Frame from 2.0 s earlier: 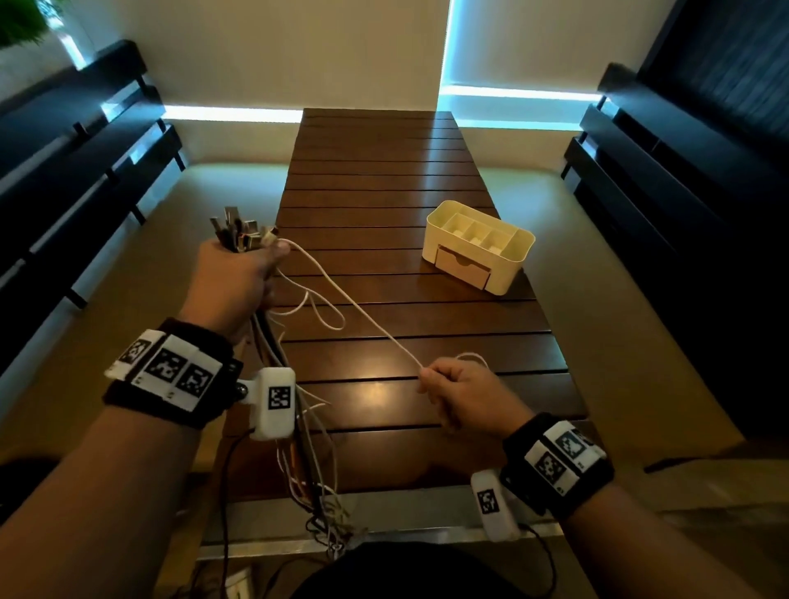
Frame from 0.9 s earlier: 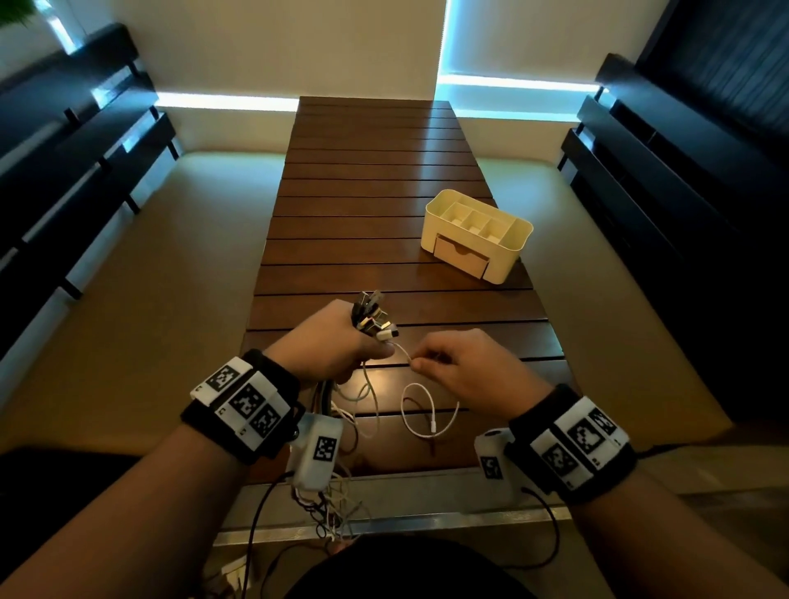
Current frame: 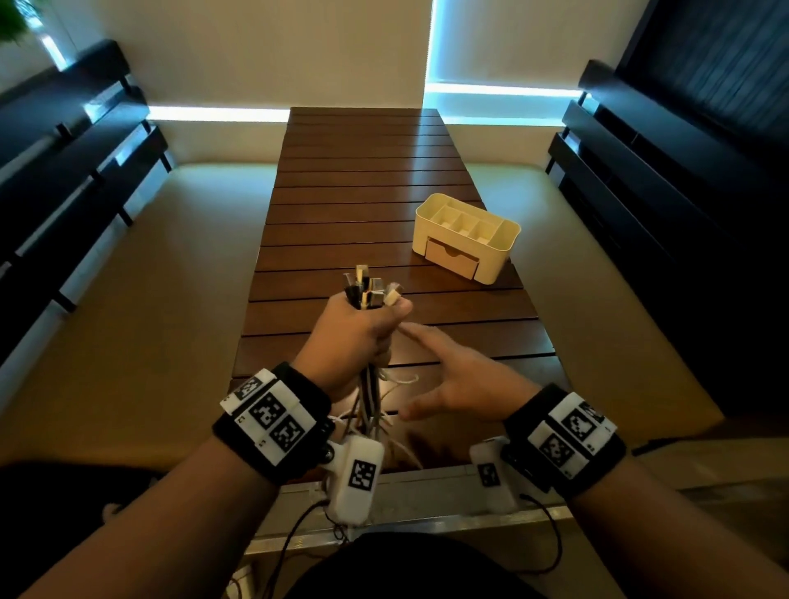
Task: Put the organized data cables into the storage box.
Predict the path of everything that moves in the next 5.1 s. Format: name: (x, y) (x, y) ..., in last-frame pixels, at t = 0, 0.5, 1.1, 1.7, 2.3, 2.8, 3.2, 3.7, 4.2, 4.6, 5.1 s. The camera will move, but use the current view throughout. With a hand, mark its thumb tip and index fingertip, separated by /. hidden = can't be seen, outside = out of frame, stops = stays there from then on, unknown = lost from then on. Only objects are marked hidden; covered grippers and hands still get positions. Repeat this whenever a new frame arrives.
bundle of black and white data cables: (369, 364) (379, 358) (381, 323) (355, 319) (357, 313) (342, 272) (327, 264) (333, 264) (296, 212) (299, 203) (303, 188)
left hand: (407, 305)/(398, 312) (399, 276)/(395, 287) (421, 273)/(417, 285) (386, 267)/(383, 275) (399, 264)/(378, 269) (354, 174)/(338, 197) (308, 144)/(293, 171) (352, 173)/(335, 194) (246, 79)/(237, 105) (228, 127)/(226, 151) (292, 126)/(309, 156)
right hand: (401, 412)/(400, 323) (396, 424)/(370, 377) (363, 258)/(334, 219) (335, 257)/(302, 223) (365, 210)/(328, 196) (319, 307)/(308, 273) (333, 346)/(338, 347) (313, 300)/(318, 293) (307, 268)/(320, 266) (344, 183)/(335, 194) (304, 135)/(300, 138)

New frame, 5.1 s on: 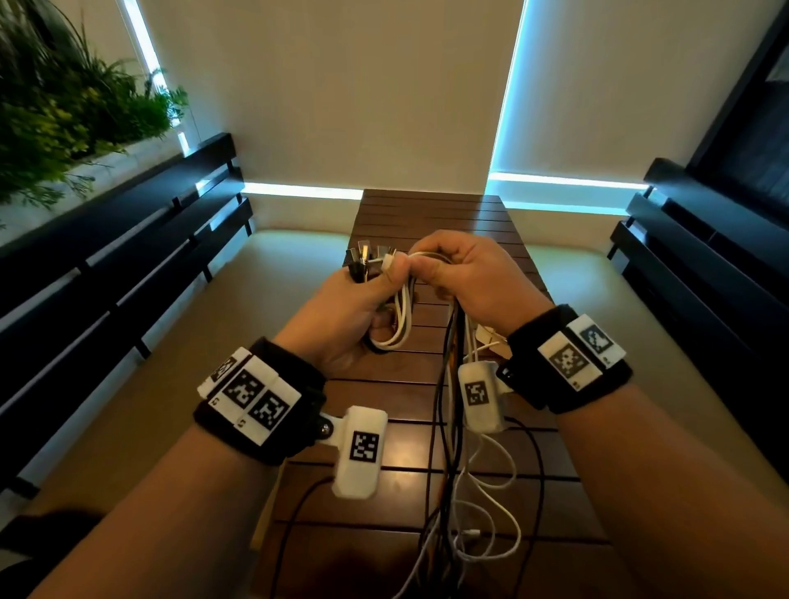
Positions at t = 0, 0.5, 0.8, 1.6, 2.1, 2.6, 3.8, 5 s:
bundle of black and white data cables: (404, 309) (413, 314) (422, 317) (399, 196) (374, 215) (402, 340) (389, 372) (409, 371)
left hand: (406, 257)/(415, 280) (431, 306)/(431, 314) (435, 314)/(445, 304) (374, 180)/(373, 180) (314, 213)/(314, 214) (390, 333)/(392, 339) (397, 359)/(389, 349) (423, 344)/(440, 336)
right hand: (410, 259)/(406, 261) (419, 283)/(417, 279) (427, 287)/(426, 277) (435, 308)/(433, 318) (423, 286)/(433, 267) (391, 368)/(392, 286) (416, 361)/(422, 364) (417, 344)/(394, 370)

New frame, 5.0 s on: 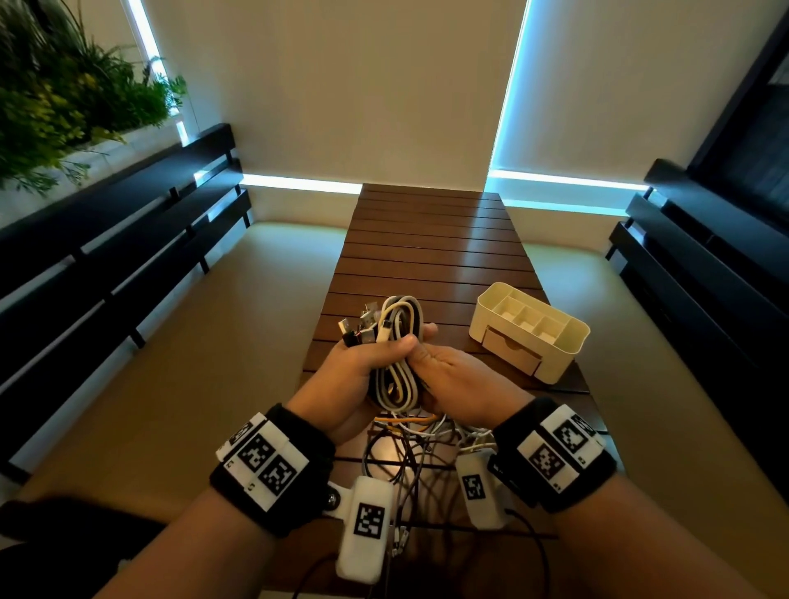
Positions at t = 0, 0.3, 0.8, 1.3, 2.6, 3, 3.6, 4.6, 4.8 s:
bundle of black and white data cables: (394, 364) (383, 342) (362, 332) (379, 329) (367, 335) (330, 326) (376, 383) (384, 362) (367, 345)
left hand: (409, 338)/(427, 330) (398, 319)/(413, 320) (378, 305)/(383, 296) (402, 315)/(403, 293) (390, 310)/(391, 295) (346, 284)/(332, 289) (396, 371)/(402, 356) (407, 349)/(412, 341) (383, 330)/(375, 342)
right hand: (403, 338)/(381, 363) (396, 338)/(382, 392) (415, 417)/(421, 388) (379, 386)/(370, 358) (367, 398)/(371, 387) (381, 394)/(399, 388) (406, 342)/(408, 338) (403, 337)/(402, 334) (393, 356)/(397, 361)

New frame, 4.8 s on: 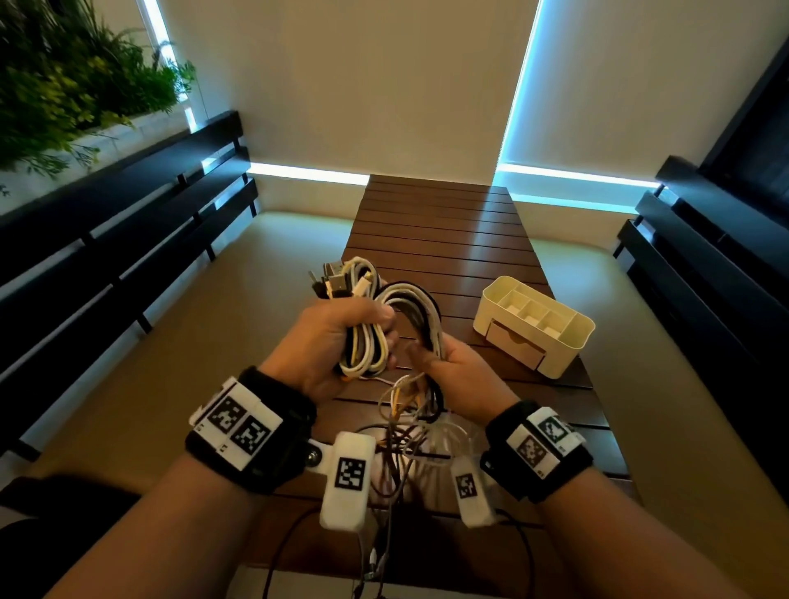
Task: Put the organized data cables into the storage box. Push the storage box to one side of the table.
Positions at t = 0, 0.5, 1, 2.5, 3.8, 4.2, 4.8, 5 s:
bundle of black and white data cables: (372, 331) (365, 325) (347, 296) (400, 324) (376, 308) (376, 319) (356, 301) (340, 288)
left hand: (389, 315)/(381, 327) (381, 318)/(380, 327) (360, 283)/(362, 293) (421, 321)/(428, 301) (386, 298)/(398, 282) (397, 312)/(408, 301) (381, 289)/(381, 294) (363, 269)/(355, 273)
right hand: (398, 343)/(401, 348) (409, 324)/(410, 328) (441, 392)/(445, 305) (419, 304)/(407, 330) (401, 286)/(397, 290) (387, 301)/(402, 282) (351, 381)/(353, 369) (383, 352)/(381, 345)

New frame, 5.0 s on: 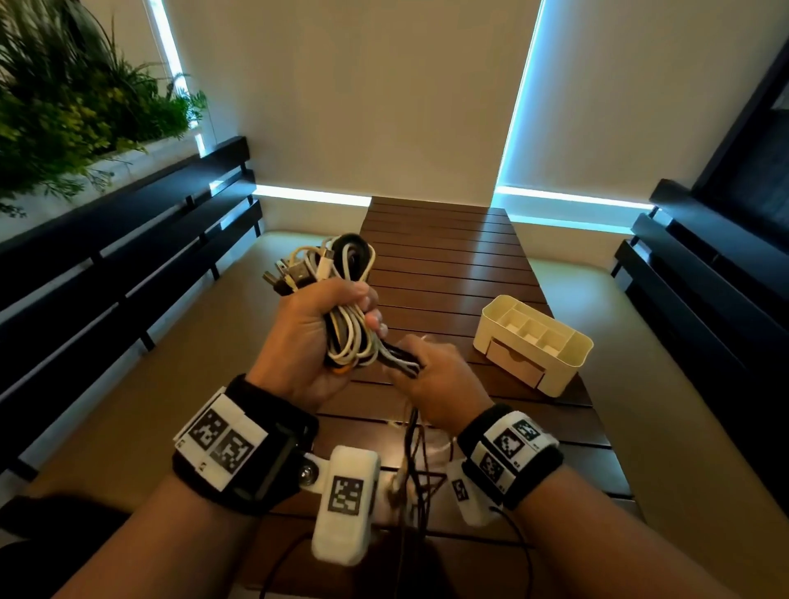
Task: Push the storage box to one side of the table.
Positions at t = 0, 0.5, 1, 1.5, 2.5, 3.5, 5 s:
bundle of black and white data cables: (345, 306) (323, 288) (342, 310) (318, 293) (313, 302) (307, 252) (366, 380)
left hand: (368, 289)/(361, 292) (342, 265)/(336, 274) (357, 287)/(357, 292) (330, 260)/(326, 266) (324, 279)/(319, 279) (323, 226)/(315, 239) (384, 365)/(392, 356)
right hand: (386, 369)/(384, 362) (420, 381)/(426, 328) (404, 382)/(401, 369) (468, 350)/(476, 354) (443, 393)/(448, 299) (400, 268)/(410, 270) (418, 331)/(441, 280)

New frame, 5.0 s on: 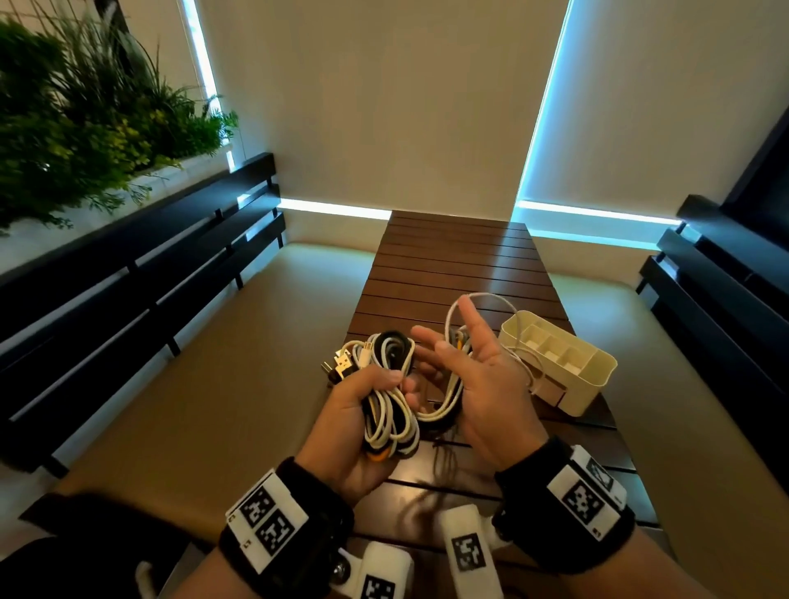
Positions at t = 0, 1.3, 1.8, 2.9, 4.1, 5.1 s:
bundle of black and white data cables: (387, 393) (401, 388) (405, 386) (383, 373) (381, 381) (351, 341)
left hand: (405, 379)/(412, 370) (417, 377)/(435, 368) (429, 376)/(450, 362) (402, 361)/(416, 357) (409, 386)/(435, 353) (374, 332)/(380, 334)
right hand: (439, 346)/(462, 296) (443, 375)/(443, 350) (425, 391)/(416, 380) (447, 352)/(437, 352) (415, 356)/(400, 331) (392, 396)/(390, 375)

